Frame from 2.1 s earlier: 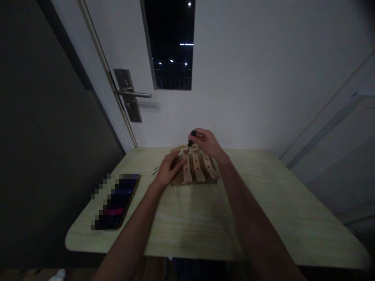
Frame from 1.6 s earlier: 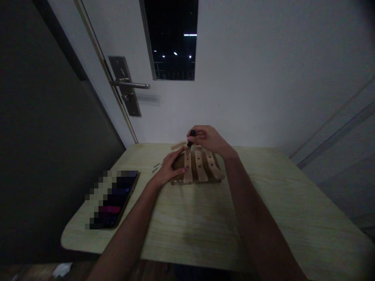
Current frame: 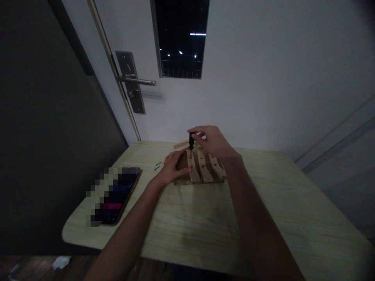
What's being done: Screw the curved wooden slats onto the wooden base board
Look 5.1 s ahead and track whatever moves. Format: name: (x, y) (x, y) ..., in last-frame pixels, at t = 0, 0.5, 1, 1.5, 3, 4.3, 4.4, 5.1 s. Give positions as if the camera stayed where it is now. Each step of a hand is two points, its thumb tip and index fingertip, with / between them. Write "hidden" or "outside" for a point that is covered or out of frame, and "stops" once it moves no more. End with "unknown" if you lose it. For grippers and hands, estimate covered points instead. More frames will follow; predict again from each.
left hand: (191, 169)/(187, 150) (193, 149)/(185, 129) (195, 140)/(199, 136) (199, 143)/(198, 137) (199, 150)/(196, 135) (200, 150)/(194, 135) stops
right hand: (192, 135)/(186, 134) (193, 134)/(189, 134) (218, 146)/(220, 139) (211, 161)/(211, 151) stops

